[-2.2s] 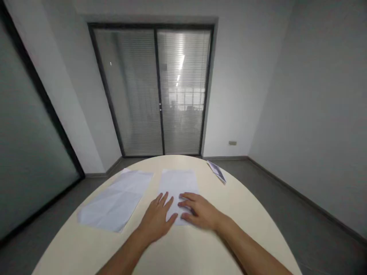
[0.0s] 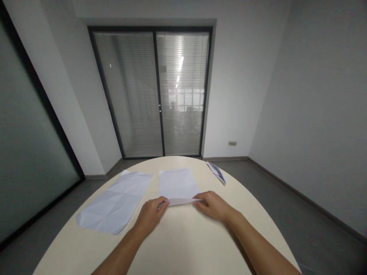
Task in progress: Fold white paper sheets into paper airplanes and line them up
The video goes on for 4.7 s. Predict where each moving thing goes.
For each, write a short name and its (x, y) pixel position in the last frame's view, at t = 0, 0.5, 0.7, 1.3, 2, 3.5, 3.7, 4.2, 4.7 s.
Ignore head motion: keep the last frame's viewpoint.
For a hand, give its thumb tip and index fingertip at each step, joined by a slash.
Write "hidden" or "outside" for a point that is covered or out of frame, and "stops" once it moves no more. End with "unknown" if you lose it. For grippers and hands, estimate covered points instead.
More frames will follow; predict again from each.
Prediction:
white paper sheet: (178, 188) (180, 191) (181, 190) (182, 190) (178, 190) (180, 208) (183, 209) (181, 209) (183, 207)
left hand: (168, 202)/(169, 207) (164, 200)/(162, 206) (163, 197)/(161, 204) (163, 197)/(163, 198) (159, 199)/(157, 189) (176, 222)/(179, 204) (175, 223)/(178, 204) (176, 217)/(179, 202) (178, 226)/(182, 207)
right hand: (196, 204)/(193, 204) (199, 192)/(201, 197) (198, 196)/(197, 192) (200, 191)/(196, 186) (200, 193)/(199, 183) (185, 211)/(183, 195) (190, 203)/(192, 189) (186, 213)/(181, 198) (194, 198)/(193, 190)

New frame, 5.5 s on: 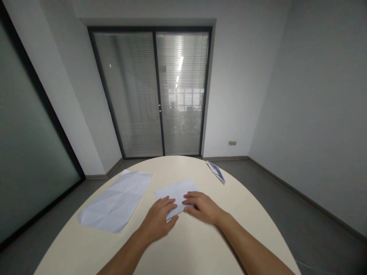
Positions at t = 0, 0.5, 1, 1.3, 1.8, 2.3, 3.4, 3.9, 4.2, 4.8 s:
white paper sheet: (178, 197) (177, 194) (179, 199) (178, 197) (180, 207) (183, 207) (177, 200) (177, 200) (175, 204) (174, 208)
left hand: (176, 217)/(177, 207) (171, 204)/(171, 210) (167, 200)/(167, 205) (161, 195)/(163, 199) (159, 193)/(160, 193) (175, 212)/(180, 207) (171, 209)/(172, 197) (171, 209)/(174, 196) (171, 208)/(172, 197) (165, 203)/(161, 193)
right hand: (186, 209)/(182, 203) (190, 208)/(184, 202) (195, 202)/(195, 200) (197, 192)/(196, 193) (198, 186)/(195, 183) (193, 194)/(190, 187) (184, 220)/(180, 198) (185, 225)/(179, 200) (186, 229)/(176, 204) (183, 226)/(177, 202)

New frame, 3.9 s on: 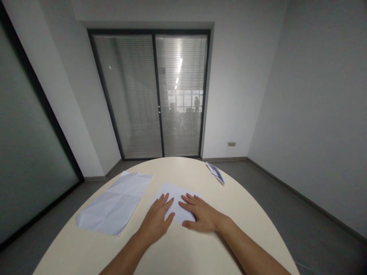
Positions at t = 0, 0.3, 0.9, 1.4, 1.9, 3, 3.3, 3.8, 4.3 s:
white paper sheet: (176, 202) (175, 206) (173, 211) (176, 206) (176, 203) stops
left hand: (171, 212)/(173, 198) (170, 211)/(171, 200) (164, 206)/(161, 196) (171, 210)/(171, 200) (176, 220)/(178, 210) (173, 216)/(176, 209) (175, 219)/(177, 210) (175, 221)/(177, 211) (176, 223)/(177, 212)
right hand: (185, 229)/(179, 202) (186, 232)/(176, 207) (183, 230)/(177, 205) (183, 222)/(181, 199) (183, 216)/(184, 196) (188, 233)/(178, 208) (188, 235)/(179, 208) (187, 231)/(180, 210) (187, 230)/(181, 210)

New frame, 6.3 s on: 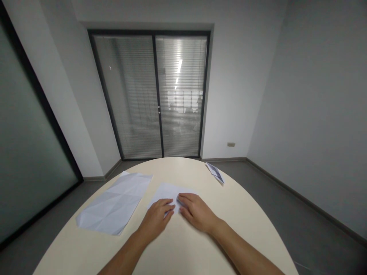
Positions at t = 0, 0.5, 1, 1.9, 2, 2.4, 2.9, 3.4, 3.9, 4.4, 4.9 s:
white paper sheet: (174, 196) (176, 199) (177, 204) (175, 201) (175, 201) (176, 208) (176, 208) (178, 205) (176, 202) (176, 200) (176, 198)
left hand: (172, 211)/(177, 207) (172, 214)/(177, 211) (173, 219)/(179, 209) (174, 217)/(177, 204) (175, 219)/(178, 205) (176, 221)/(179, 208) (173, 214)/(177, 204) (175, 229)/(180, 211) (177, 226)/(178, 208) (175, 222)/(176, 209) (173, 214)/(175, 211)
right hand: (182, 210)/(177, 199) (181, 215)/(181, 197) (181, 215)/(180, 200) (181, 211)/(179, 200) (180, 213)/(179, 199) (184, 208)/(183, 195) (183, 212)/(178, 203) (186, 205)/(181, 200) (185, 220)/(180, 204) (183, 223)/(179, 207) (182, 212)/(179, 209)

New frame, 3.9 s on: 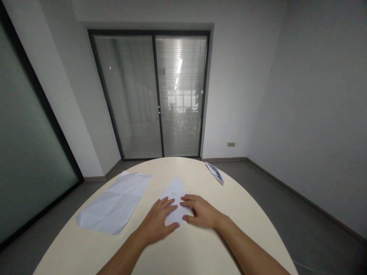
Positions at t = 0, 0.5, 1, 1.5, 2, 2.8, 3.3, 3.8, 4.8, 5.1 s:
left hand: (177, 225)/(178, 207) (176, 221)/(176, 208) (174, 213)/(176, 211) (170, 206)/(173, 202) (166, 208)/(170, 196) (172, 210)/(176, 202) (170, 207)/(169, 196) (164, 204)/(163, 191) (166, 204)/(167, 196) (174, 211)/(176, 203)
right hand: (185, 219)/(180, 204) (183, 222)/(179, 207) (182, 211)/(180, 208) (185, 204)/(180, 200) (187, 208)/(181, 195) (182, 221)/(175, 214) (182, 225)/(176, 221) (183, 227)/(175, 219) (184, 222)/(176, 217) (182, 219)/(174, 216)

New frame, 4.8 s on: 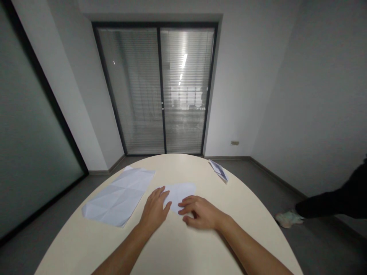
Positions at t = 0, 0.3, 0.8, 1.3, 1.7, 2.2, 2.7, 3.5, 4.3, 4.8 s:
left hand: (168, 201)/(170, 192) (176, 208)/(178, 201) (176, 211)/(179, 204) (178, 217)/(182, 207) (178, 219)/(182, 207) (176, 218)/(181, 207) (177, 218)/(181, 207) (177, 212)/(178, 198) (173, 208)/(176, 199) (175, 212)/(175, 198)
right hand: (186, 221)/(178, 214) (184, 217)/(176, 213) (187, 208)/(181, 204) (191, 202)/(189, 187) (193, 199)/(188, 186) (192, 202)/(183, 197) (188, 205)/(183, 204) (181, 220)/(180, 197) (189, 221)/(173, 221) (187, 218)/(179, 209)

